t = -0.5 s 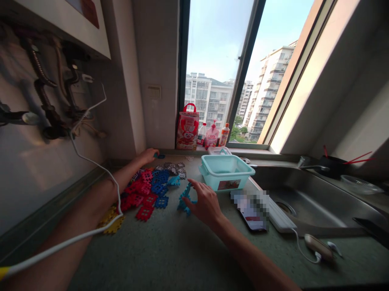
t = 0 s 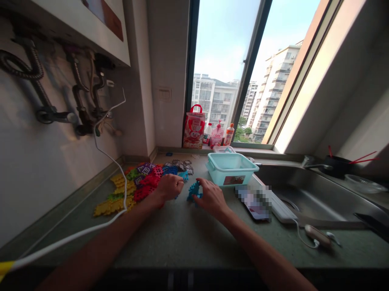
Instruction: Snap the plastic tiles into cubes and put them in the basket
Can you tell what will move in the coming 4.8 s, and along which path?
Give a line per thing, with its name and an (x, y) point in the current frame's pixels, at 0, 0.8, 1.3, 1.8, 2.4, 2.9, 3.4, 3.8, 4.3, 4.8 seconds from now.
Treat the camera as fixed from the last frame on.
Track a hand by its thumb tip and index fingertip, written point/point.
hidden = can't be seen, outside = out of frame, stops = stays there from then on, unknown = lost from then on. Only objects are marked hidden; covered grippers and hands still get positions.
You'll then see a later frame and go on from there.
teal plastic tile: hidden (186, 197) (184, 187) (192, 185) (193, 185) (193, 187) hidden hidden hidden hidden
teal plastic tile: hidden hidden hidden hidden hidden hidden (181, 173) (180, 172) (192, 188) (191, 181)
left hand: (181, 182)/(181, 187) (187, 204)/(188, 201) (184, 183)/(187, 175) (193, 182)/(193, 184) (193, 185)/(194, 183) (192, 184)/(195, 189) (180, 170)/(183, 168) (181, 172)/(182, 168) (194, 188)/(193, 187) (192, 190)/(188, 190)
right hand: (196, 194)/(196, 180) (193, 201)/(193, 186) (186, 199)/(187, 178) (192, 193)/(192, 176) (192, 194)/(192, 176) (191, 194)/(191, 177) (195, 192)/(197, 180) (194, 196)/(196, 186) (192, 197)/(190, 180) (192, 188)/(194, 173)

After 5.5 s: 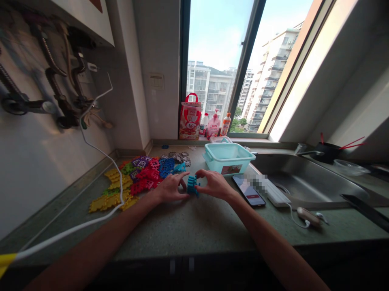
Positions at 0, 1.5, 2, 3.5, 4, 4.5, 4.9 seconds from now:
left hand: (188, 196)/(191, 173) (191, 197)/(192, 173) (187, 196)/(191, 178) (188, 195)/(188, 185) stops
right hand: (196, 187)/(196, 177) (194, 198)/(196, 190) (193, 195)/(191, 184) unknown

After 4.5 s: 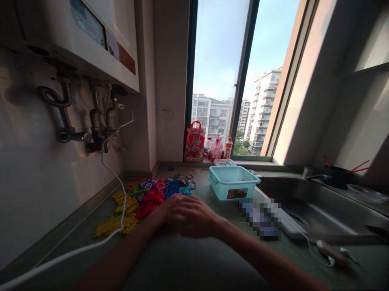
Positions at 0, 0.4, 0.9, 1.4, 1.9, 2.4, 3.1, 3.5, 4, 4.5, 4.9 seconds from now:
stack of teal plastic tiles: (194, 211) (194, 209) (193, 208) (195, 208) (194, 207) (194, 208) (223, 171) hidden hidden hidden hidden
small bunch of teal plastic tiles: (185, 190) (185, 190) (185, 190) (185, 190) (185, 190) (185, 190) (185, 190) (185, 190) (186, 192) (191, 200) (195, 214)
left hand: (190, 218)/(191, 206) (190, 220)/(193, 208) (190, 219)/(189, 207) (191, 220)/(190, 208) (188, 218)/(191, 209) (188, 219)/(190, 202) (182, 206)/(185, 190) (177, 198)/(177, 187) (184, 203)/(186, 199) (190, 206)/(192, 199) (193, 220)/(194, 213)
right hand: (174, 236)/(168, 220) (197, 221)/(194, 209) (195, 219)/(195, 209) (198, 219)/(195, 207) (195, 217)/(194, 207) (196, 217)/(194, 205) (222, 176)/(227, 173) unknown

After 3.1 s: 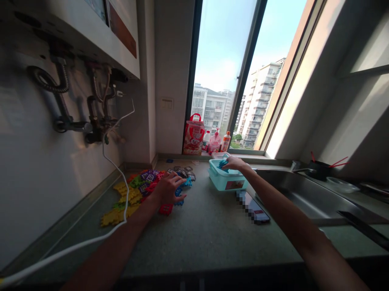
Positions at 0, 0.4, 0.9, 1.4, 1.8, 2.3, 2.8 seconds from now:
small bunch of teal plastic tiles: (186, 184) (186, 184) (187, 183) (194, 191) (197, 203) stops
left hand: (186, 196)/(188, 182) (180, 189)/(180, 178) (187, 193)/(188, 190) (193, 196)/(194, 190) (195, 209)/(196, 202) (196, 208)/(197, 206) (195, 205)/(196, 205)

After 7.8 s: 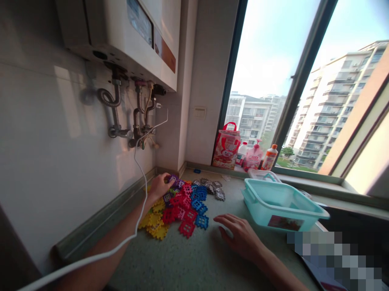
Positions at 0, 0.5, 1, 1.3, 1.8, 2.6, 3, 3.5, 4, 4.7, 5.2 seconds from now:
purple and white plastic tiles: (171, 179) (216, 218) (225, 219) (226, 219) (242, 213) (240, 226) (242, 228) (231, 228) (224, 231) stops
purple and white plastic tiles: (179, 184) (179, 184) (180, 180) (181, 180) (223, 225) (225, 231) (221, 229) (222, 227) hidden hidden hidden
single purple and white plastic tile: hidden hidden hidden hidden hidden hidden hidden hidden hidden (172, 179) (223, 217)
left hand: (173, 181)/(171, 178) (215, 225)/(216, 207) (184, 184)/(177, 180) (180, 181)/(178, 177) (221, 223)/(223, 216) (219, 236)/(222, 224) (215, 235)/(217, 223) (219, 237)/(219, 225) (174, 195)/(179, 191) (178, 183)/(176, 179) (229, 219)/(223, 202)
right hand: (222, 229)/(213, 223) (217, 223)/(213, 212) (227, 218)/(222, 216) (228, 218)/(222, 212) (247, 214)/(239, 205) (244, 235)/(237, 220) (247, 238)/(240, 225) (234, 238)/(228, 224) (228, 241)/(220, 223) (231, 229)/(225, 211) (229, 230)/(223, 211)

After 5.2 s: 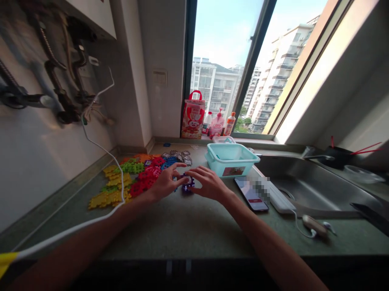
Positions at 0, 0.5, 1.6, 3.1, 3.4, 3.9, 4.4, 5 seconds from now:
single purple and white plastic tile: (185, 178) (188, 184) (189, 183) (185, 182) (194, 175) (190, 181) stops
left hand: (189, 178)/(186, 166) (184, 195)/(186, 176) (178, 180)/(174, 178) (183, 186)/(182, 177) (184, 194)/(181, 180) (183, 194)/(183, 187) stops
right hand: (189, 186)/(184, 173) (190, 193)/(188, 179) (198, 190)/(200, 191) (184, 191)/(182, 179) (195, 181)/(193, 173) (195, 186)/(193, 177) (197, 188)/(198, 186) (198, 189)/(201, 189)

